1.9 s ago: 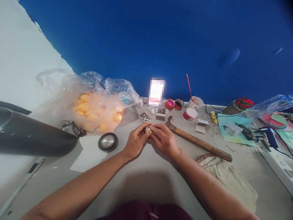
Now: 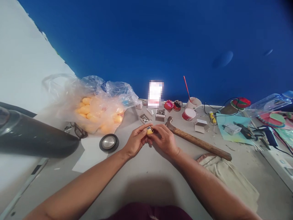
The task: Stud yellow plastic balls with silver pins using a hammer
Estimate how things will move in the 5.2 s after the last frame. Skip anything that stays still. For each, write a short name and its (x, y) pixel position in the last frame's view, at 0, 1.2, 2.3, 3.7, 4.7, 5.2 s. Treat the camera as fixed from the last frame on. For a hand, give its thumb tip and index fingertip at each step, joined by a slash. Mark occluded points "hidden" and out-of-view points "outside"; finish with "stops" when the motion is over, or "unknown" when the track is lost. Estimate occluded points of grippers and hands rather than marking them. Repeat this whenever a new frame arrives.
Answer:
claw hammer with wooden handle: (196, 141) (196, 141) (198, 143) hidden (191, 147) (190, 145)
left hand: (149, 130)/(153, 125) (153, 134)/(153, 127) (153, 133)/(151, 125) (154, 137)/(150, 132) (151, 139)/(154, 135) (155, 139)/(155, 135)
right hand: (150, 133)/(149, 129) (153, 133)/(153, 131) (172, 129)/(167, 125) unknown

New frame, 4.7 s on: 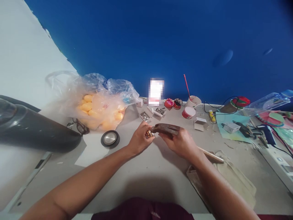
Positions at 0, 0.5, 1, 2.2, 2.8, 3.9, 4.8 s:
claw hammer with wooden handle: (190, 144) (189, 142) hidden (191, 141) (196, 140) (194, 138) (194, 138)
left hand: (151, 136)/(154, 132) (155, 136)/(155, 132) (156, 137)/(156, 131) (156, 137)/(155, 124) (149, 126)/(149, 132) (147, 123)/(148, 128) (152, 127)/(151, 136)

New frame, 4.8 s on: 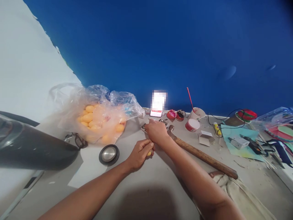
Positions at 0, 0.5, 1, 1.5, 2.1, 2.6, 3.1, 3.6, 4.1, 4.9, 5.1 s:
yellow ball studded with silver pins: (150, 153) (151, 152) (151, 152) (150, 153) (151, 153) (150, 152) (147, 141) stops
silver pin: hidden hidden hidden hidden hidden (148, 125) (152, 141) (151, 136) (162, 132) (139, 128) (151, 126)
left hand: (155, 143)/(153, 152) (155, 143)/(154, 151) (155, 143)/(154, 152) (156, 144)/(154, 152) (157, 144)/(155, 153) (155, 141)/(154, 150) (147, 136)/(150, 135) (146, 132)/(150, 137) (144, 132)/(150, 138) (146, 134)/(150, 138) (147, 135)/(152, 135)
right hand: (149, 128)/(148, 131) (149, 127)/(147, 129) (148, 125)/(149, 126) (148, 127)/(150, 127) (149, 126)/(150, 127) (149, 125)/(149, 124) (153, 144)/(154, 144) (152, 136)/(153, 136) (161, 134)/(163, 133) (139, 128)/(141, 126) (150, 128)/(152, 129)

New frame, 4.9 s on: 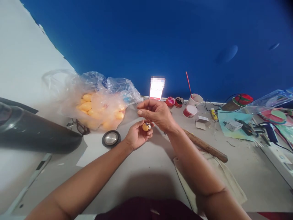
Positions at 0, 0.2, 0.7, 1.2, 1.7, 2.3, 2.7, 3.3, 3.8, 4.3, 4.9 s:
silver pin: (137, 111) (149, 110) (153, 123) (152, 122) stops
left hand: (145, 120)/(148, 123) (146, 121)/(150, 120) (152, 126)/(150, 118) stops
right hand: (137, 110)/(139, 109) (148, 112)/(150, 114) (156, 123)/(155, 124) (152, 123)/(153, 125) (153, 124)/(154, 125) (151, 125)/(152, 125) (152, 126)/(153, 125) (151, 127)/(153, 127) stops

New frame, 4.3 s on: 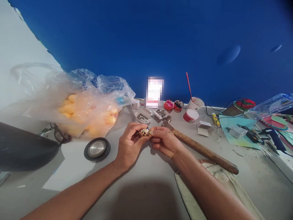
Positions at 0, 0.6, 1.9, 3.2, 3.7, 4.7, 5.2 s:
claw hammer with wooden handle: (198, 148) (198, 148) (201, 141) (203, 150) (194, 141) (200, 146) (197, 143)
left hand: (149, 134)/(146, 127) (149, 131)/(148, 123) (153, 136)/(149, 128) (153, 139)/(151, 130) (153, 139)/(150, 130) (154, 140)/(151, 134) (154, 140)/(151, 135)
right hand: (149, 133)/(152, 134) (146, 132)/(150, 135) (164, 128)/(168, 131) (164, 128)/(165, 129) (163, 129)/(162, 129) (163, 132)/(161, 129) (163, 132)/(164, 131)

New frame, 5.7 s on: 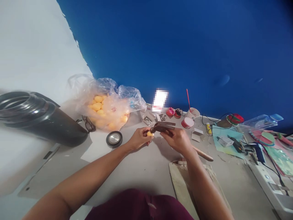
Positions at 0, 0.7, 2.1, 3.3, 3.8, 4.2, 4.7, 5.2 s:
yellow ball studded with silver pins: (150, 133) (150, 134) (146, 135) (144, 133) stops
silver pin: hidden hidden hidden hidden (147, 118) (149, 130) (150, 133) (150, 133)
left hand: (155, 137)/(153, 133) (154, 140)/(152, 132) (152, 139)/(150, 137) (151, 133)/(148, 132) (151, 133)/(148, 132) (150, 128)/(149, 132) (153, 133)/(150, 136) (153, 135)/(149, 136)
right hand: (163, 133)/(162, 130) (163, 133)/(160, 129) (169, 140)/(167, 137) (148, 120)/(147, 122) (148, 116)/(149, 117) (153, 130)/(151, 132) (154, 133)/(153, 136) (154, 135)/(152, 137)

